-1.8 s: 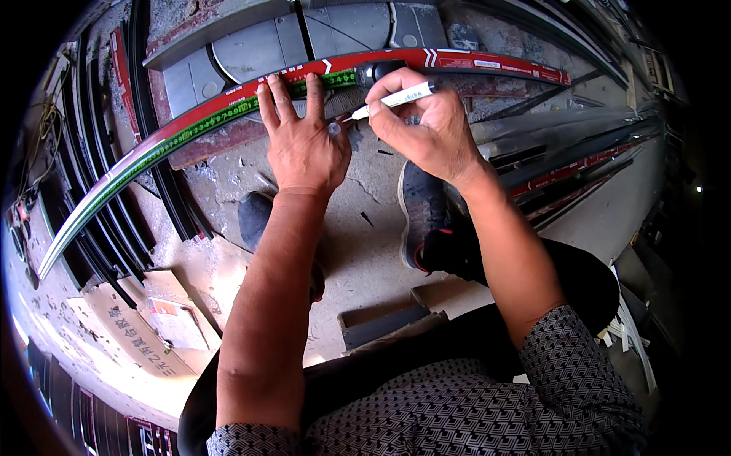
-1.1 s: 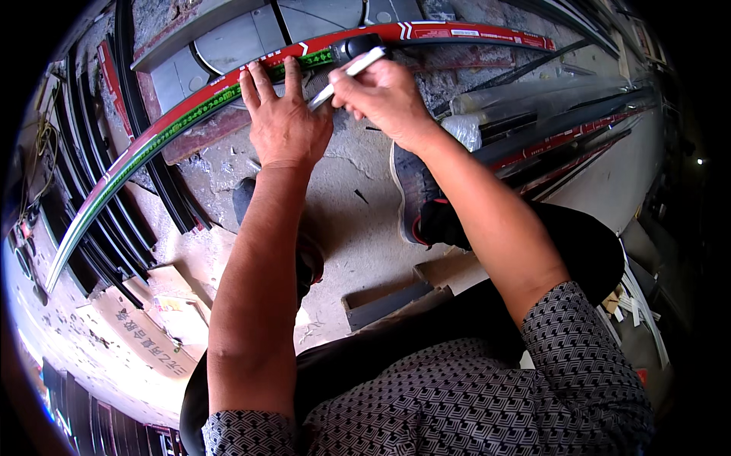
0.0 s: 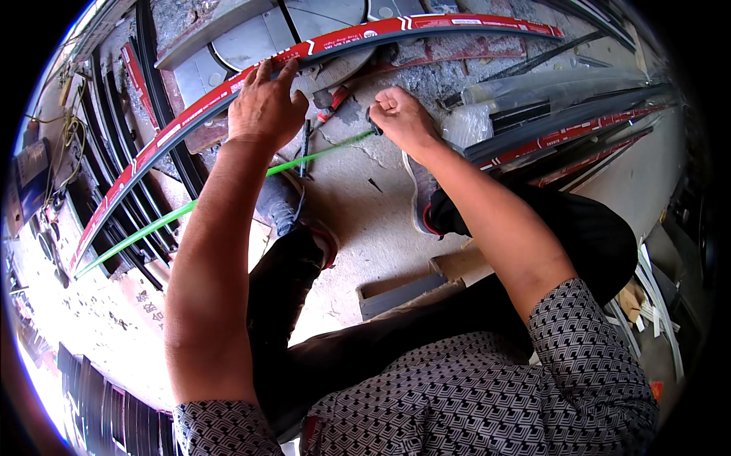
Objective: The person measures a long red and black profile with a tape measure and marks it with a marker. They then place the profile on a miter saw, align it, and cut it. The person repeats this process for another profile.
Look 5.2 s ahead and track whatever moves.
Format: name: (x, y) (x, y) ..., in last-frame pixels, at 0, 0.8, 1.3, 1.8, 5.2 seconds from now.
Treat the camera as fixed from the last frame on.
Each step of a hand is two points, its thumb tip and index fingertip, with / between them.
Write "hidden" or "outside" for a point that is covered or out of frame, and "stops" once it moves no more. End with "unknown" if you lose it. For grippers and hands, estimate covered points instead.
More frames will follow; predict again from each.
long red and black profile: (295, 55) (264, 75) (261, 92) (329, 42) (123, 89)
left hand: (298, 93)/(292, 58) (165, 171)/(147, 136) (163, 168)/(154, 159) (166, 179)/(151, 171) unknown
right hand: (369, 106)/(378, 100) (407, 54)/(392, 17) (425, 51)/(408, 26) (471, 63)/(505, 36) unknown

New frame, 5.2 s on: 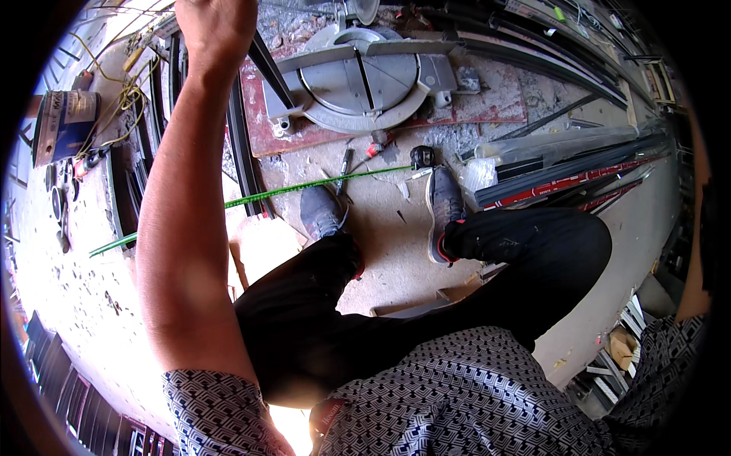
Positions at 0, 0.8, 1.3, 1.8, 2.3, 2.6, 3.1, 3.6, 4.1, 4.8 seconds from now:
long red and black profile: (270, 68) (222, 8) (327, 114) (337, 122) (336, 110) (340, 112) (340, 117) (342, 116) (323, 120) (280, 122)
left hand: outside (236, 13)/(217, 20) (236, 153)/(219, 142) (188, 180)/(180, 168) (218, 154)/(215, 142) (208, 157)/(209, 145) (199, 160)/(199, 148) (189, 166)/(187, 153) (194, 168)/(188, 147) (265, 196)/(247, 169)

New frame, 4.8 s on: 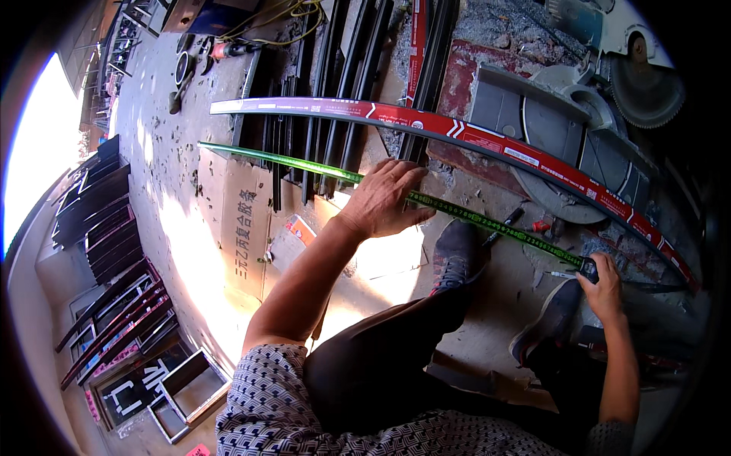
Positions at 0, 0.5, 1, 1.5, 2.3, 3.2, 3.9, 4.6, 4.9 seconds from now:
long red and black profile: (485, 142) (500, 146) (525, 158) (518, 153) (477, 132) (474, 126) (546, 160) stops
black tape measure with green blade: (589, 269) (599, 263) (593, 266) (593, 264) (626, 242) (640, 230) (632, 221) (623, 216) (621, 211)
left hand: (427, 208)/(424, 166) (454, 152)/(468, 109) (444, 123)/(441, 118) (403, 115)/(407, 107) (454, 164)/(436, 111) (429, 134)/(437, 108) (411, 129)/(420, 106) (407, 127)/(416, 103) (403, 127)/(413, 103)
right hand: (584, 276)/(593, 257) (593, 272)/(603, 250) (583, 275)/(596, 254) (583, 273)/(596, 252) (619, 248)/(630, 226) (633, 236)/(641, 217) (620, 227)/(633, 208) (620, 222)/(612, 191) (621, 227)/(610, 199)

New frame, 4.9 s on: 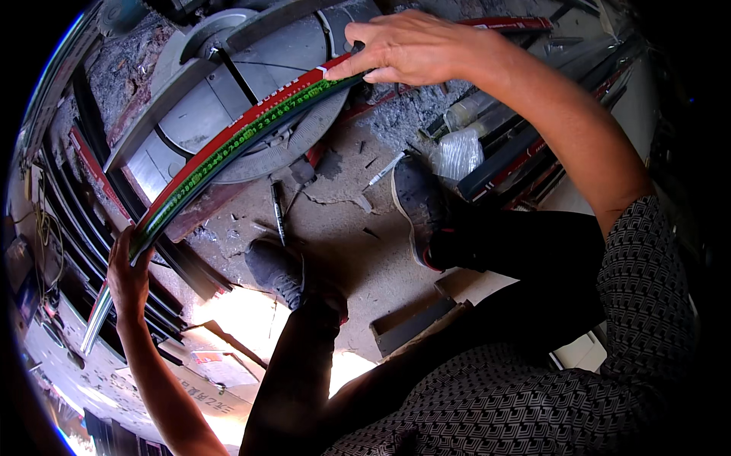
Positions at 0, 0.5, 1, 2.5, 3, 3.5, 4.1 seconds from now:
long red and black profile: (251, 116) (249, 116) (250, 115) (245, 121) (242, 126) (244, 126) (190, 174)
left hand: (146, 250)/(132, 226) (146, 251)/(131, 228) (144, 251)/(130, 228) (149, 248)/(134, 222) (151, 247)/(133, 221) (152, 246)/(135, 221) (159, 235)/(145, 221)
right hand: (376, 77)/(330, 74) (367, 69)/(330, 71) (370, 63)/(337, 67) (379, 70)/(332, 62) (384, 74)/(356, 57) (384, 80)/(360, 65) (392, 68)/(366, 53)

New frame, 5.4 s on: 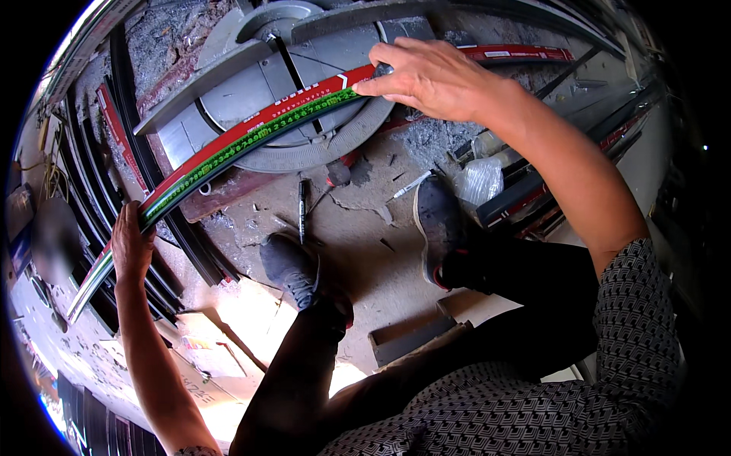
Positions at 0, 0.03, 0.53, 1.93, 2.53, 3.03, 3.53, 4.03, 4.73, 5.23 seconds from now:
long red and black profile: (268, 114) (270, 113) (261, 116) (263, 113) (262, 113) (271, 115) (218, 147) (206, 153) (195, 161) (194, 162)
black tape measure with green blade: (383, 75) (383, 75) (374, 72) (370, 73) (371, 71) (400, 108) (401, 86) (401, 81) (386, 83) (390, 81)
left hand: (148, 230)/(134, 196) (148, 229)/(134, 196) (146, 227)/(133, 197) (146, 225)/(136, 199) (147, 225)/(137, 200) (152, 221)/(137, 196) (179, 207)/(164, 176) (195, 193)/(177, 167) (184, 193)/(172, 172) (187, 194)/(174, 173)
right hand: (394, 94)/(365, 85) (394, 94)/(365, 85) (388, 89)/(361, 82) (390, 88)/(365, 85) (387, 85)/(362, 82) (405, 121)/(370, 102) (415, 99)/(385, 81) (412, 87)/(381, 69) stops

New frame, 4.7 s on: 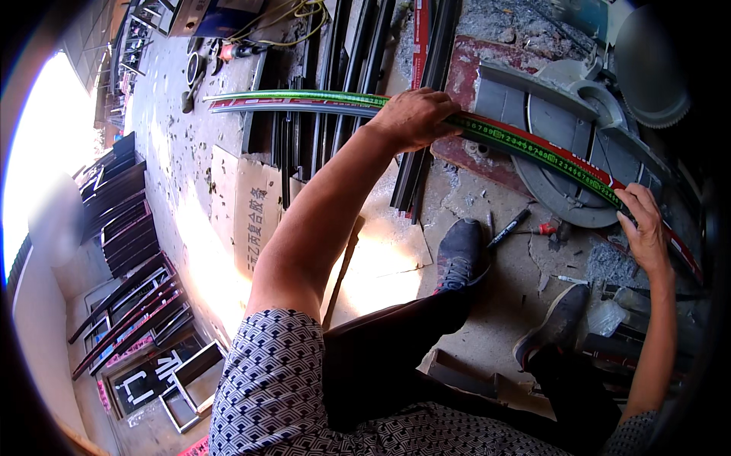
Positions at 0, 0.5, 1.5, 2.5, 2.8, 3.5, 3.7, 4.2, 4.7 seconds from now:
long red and black profile: (485, 123) (484, 123) (494, 128) (533, 145) (536, 143) stops
black tape measure with green blade: (630, 210) (633, 211) (632, 206) (620, 211) (624, 204) (621, 202) (622, 203) (624, 205) (622, 196)
left hand: (459, 133)/(458, 110) (461, 136)/(460, 112) (451, 140)/(453, 112) (438, 133)/(446, 106) stops
right hand: (627, 218)/(623, 191) (630, 218)/(625, 192) (627, 216)/(622, 193) (618, 215)/(618, 192) (620, 209)/(625, 191) (615, 203)/(620, 187) (615, 203)/(620, 188) (614, 205)/(619, 183) (614, 204)/(616, 175)

